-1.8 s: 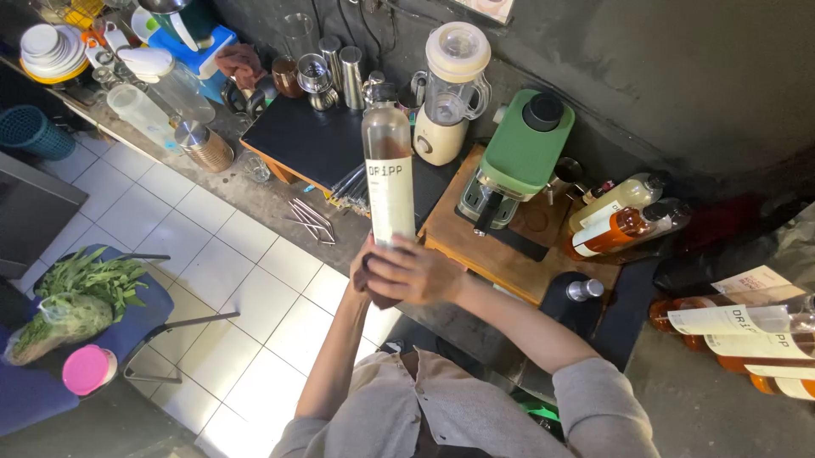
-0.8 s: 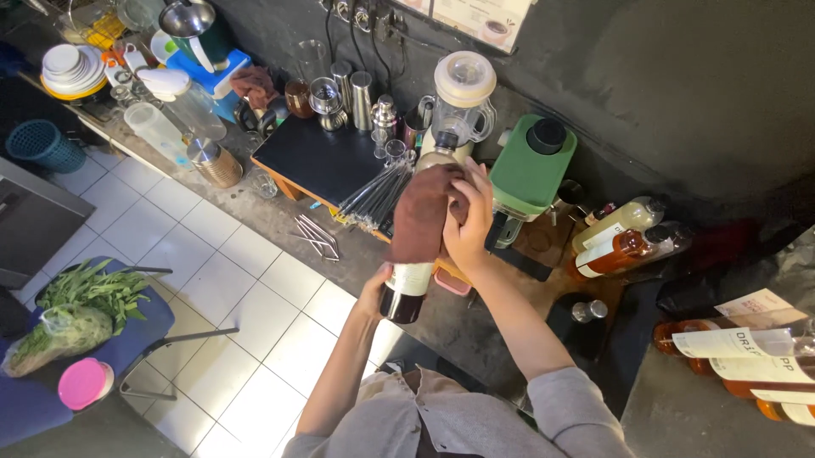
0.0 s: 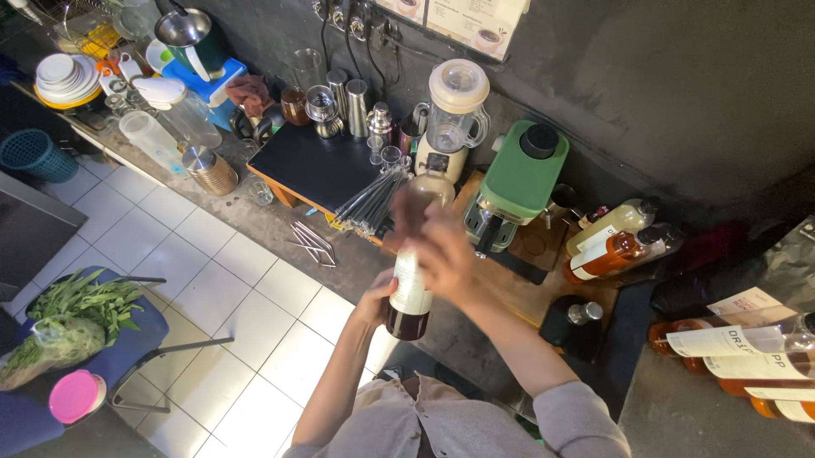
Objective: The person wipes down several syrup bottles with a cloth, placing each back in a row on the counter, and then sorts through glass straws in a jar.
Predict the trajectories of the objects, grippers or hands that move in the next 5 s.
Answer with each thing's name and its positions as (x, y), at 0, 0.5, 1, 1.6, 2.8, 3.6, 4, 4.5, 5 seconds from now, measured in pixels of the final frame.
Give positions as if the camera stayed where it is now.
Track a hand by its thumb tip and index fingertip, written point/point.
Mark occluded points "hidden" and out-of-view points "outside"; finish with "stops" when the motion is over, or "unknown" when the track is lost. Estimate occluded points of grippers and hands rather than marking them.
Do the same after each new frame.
dark brown syrup bottle: (419, 252) (412, 261) (408, 243) (404, 234) (415, 263) (417, 262) (418, 258) (413, 256) (413, 277)
brown cloth: (410, 219) (419, 205) (385, 287) (379, 285) (427, 209) (420, 222) (379, 289) (401, 248) (438, 216)
left hand: (392, 282)/(415, 271) (389, 276)/(409, 271) (376, 264)/(400, 259) (373, 260)/(395, 262) (396, 267)/(415, 266) (398, 265)/(416, 252) (384, 260)/(407, 250) (381, 260)/(410, 253) (391, 270)/(418, 256)
right hand: (415, 255)/(412, 243) (434, 220)/(440, 209) (384, 320)/(372, 310) (392, 311)/(377, 304) (429, 248)/(430, 219) (427, 262)/(431, 231) (399, 306)/(390, 286) (415, 278)/(412, 244) (448, 231)/(462, 208)

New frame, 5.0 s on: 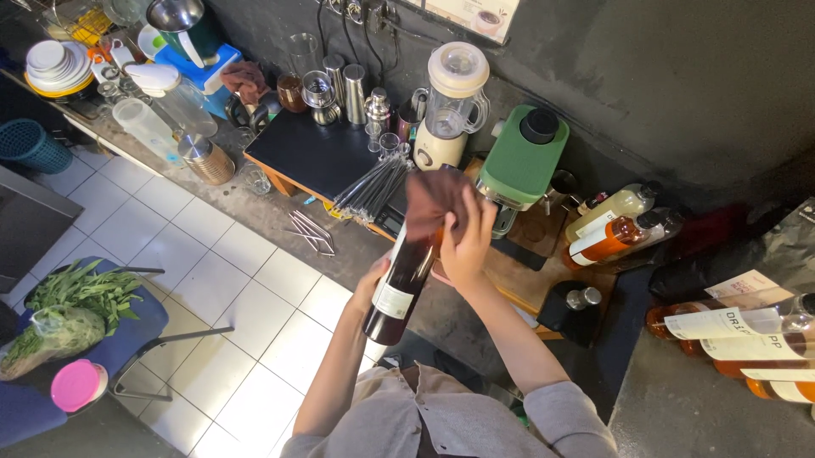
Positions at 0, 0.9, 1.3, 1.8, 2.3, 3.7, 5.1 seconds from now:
dark brown syrup bottle: (410, 263) (413, 254) (411, 247) (416, 262) (409, 264) (662, 443) outside
brown cloth: (433, 201) (427, 204) (377, 309) (418, 213) (417, 251) (540, 187) (540, 187)
left hand: (387, 257)/(415, 243) (393, 253)/(413, 248) (397, 260)/(407, 240) (395, 259)/(416, 254) (386, 262)/(417, 256) (644, 455)/(678, 418) outside
right hand: (444, 217)/(458, 193) (437, 218)/(451, 192) (391, 311)/(372, 289) (421, 236)/(425, 205) (434, 247)/(440, 236) (711, 445)/outside outside

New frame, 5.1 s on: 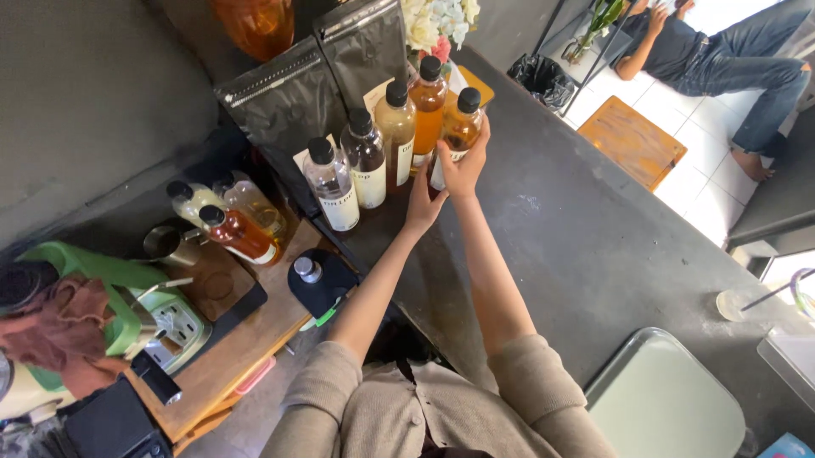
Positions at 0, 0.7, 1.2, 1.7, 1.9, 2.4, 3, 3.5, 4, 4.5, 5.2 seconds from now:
dark brown syrup bottle: (453, 142) (477, 136) (477, 136) (477, 136) (477, 136) (477, 136) (477, 136) (477, 136) hidden hidden hidden
amber syrup bottle: (242, 235) (242, 235) (278, 241) (227, 343) (203, 381) (177, 441) outside outside outside outside outside
brown cloth: (64, 331) (64, 331) (64, 331) (64, 331) (64, 331) (45, 400) outside outside outside outside outside
left hand: (449, 192)/(428, 159) (326, 250)/(316, 240) (255, 302)/(233, 291) (198, 420)/(202, 382) outside/(166, 446) outside outside outside outside outside outside
right hand: (440, 142)/(483, 114) (267, 225)/(269, 195) (216, 260)/(217, 250) (2, 393)/(12, 395) outside outside outside outside outside outside outside

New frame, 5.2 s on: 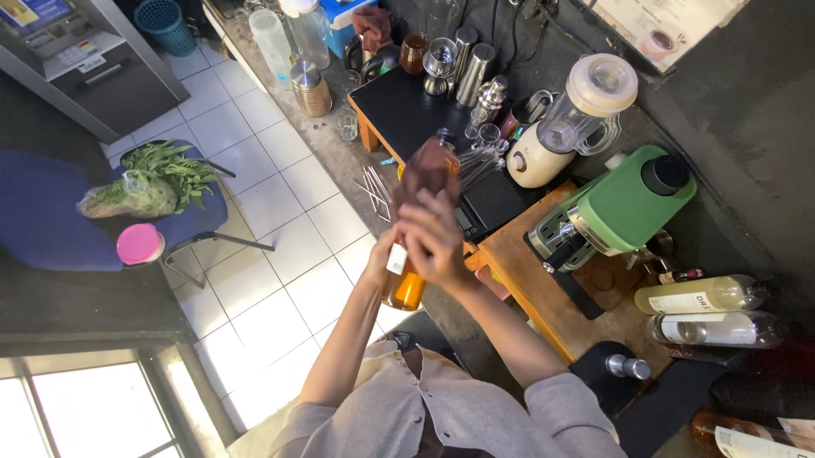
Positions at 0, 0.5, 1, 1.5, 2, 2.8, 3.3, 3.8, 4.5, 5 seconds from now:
amber syrup bottle: (419, 226) (415, 229) (406, 207) (409, 228) (386, 203) (399, 230) (378, 212) (402, 235) (396, 221) (408, 232)
brown cloth: (427, 181) (431, 169) (368, 252) (434, 169) (361, 269) (424, 190) (351, 298) (425, 167) (352, 262) (415, 166)
left hand: (393, 226)/(415, 221) (391, 225)/(421, 215) (377, 213)/(405, 211) (387, 225)/(415, 224) (359, 222)/(393, 198) (375, 228)/(396, 212) (356, 221)/(389, 221) (381, 228)/(407, 227) (370, 219)/(396, 210) (386, 223)/(410, 216)
right hand: (411, 232)/(403, 224) (436, 194)/(430, 180) (382, 283)/(368, 274) (448, 188)/(454, 164) (385, 289)/(368, 283) (427, 220)/(439, 191) (371, 309)/(361, 304) (428, 195)/(449, 162) (371, 273)/(362, 262) (427, 202)/(432, 173)

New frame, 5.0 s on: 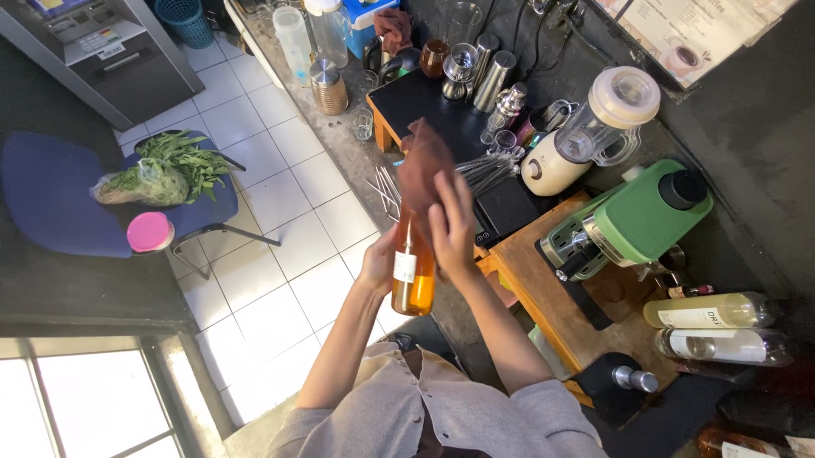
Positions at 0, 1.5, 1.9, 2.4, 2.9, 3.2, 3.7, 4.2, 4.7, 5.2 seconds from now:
amber syrup bottle: (415, 235) (404, 223) (418, 246) (425, 227) (458, 253) (502, 261) (622, 341) outside outside outside
brown cloth: (425, 169) (381, 286) (436, 200) (388, 289) (481, 226) (619, 177) (615, 208) stops
left hand: (393, 226)/(416, 220) (379, 223)/(411, 223) (398, 234)/(425, 234) (400, 228)/(430, 235) (441, 238)/(468, 246) (484, 251)/(508, 260) (585, 345)/(613, 312) outside outside outside
right hand: (436, 205)/(441, 177) (388, 314)/(372, 304) (453, 198)/(454, 176) (394, 300)/(389, 288) (509, 219)/(516, 208) (642, 184)/(669, 172) (656, 336)/(689, 325) outside outside outside

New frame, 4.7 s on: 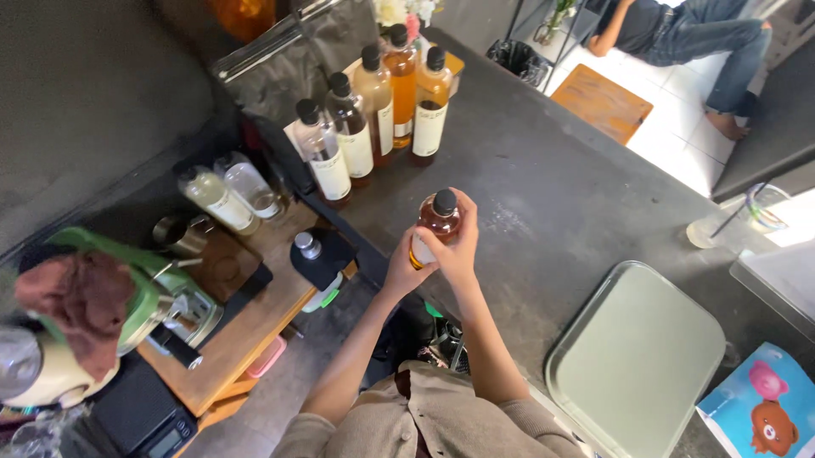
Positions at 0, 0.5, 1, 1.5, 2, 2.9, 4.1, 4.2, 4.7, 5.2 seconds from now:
amber syrup bottle: (434, 229) (453, 159) (440, 120) (444, 109) (421, 115) stops
clear syrup bottle: (250, 186) (250, 186) (250, 186) (250, 186) (250, 186) (307, 206) (208, 400) (210, 400) (174, 418) (233, 386)
brown cloth: (79, 302) (79, 302) (79, 302) (79, 302) (79, 302) (79, 302) (183, 340) (217, 354) outside (88, 454)
left hand: (439, 262)/(422, 226) (455, 197)/(438, 169) (445, 164)/(424, 142) (435, 182)/(417, 161) (349, 216)/(341, 204) (288, 246)/(294, 232) outside/(211, 425) outside/(208, 425) outside/(210, 442) outside/(227, 417)
right hand: (419, 227)/(452, 192) (438, 156)/(473, 120) (427, 116)/(464, 80) (424, 119)/(467, 83) (298, 172)/(302, 138) (242, 180)/(243, 162) (145, 362)/(114, 371) (156, 401)/(131, 417) outside outside

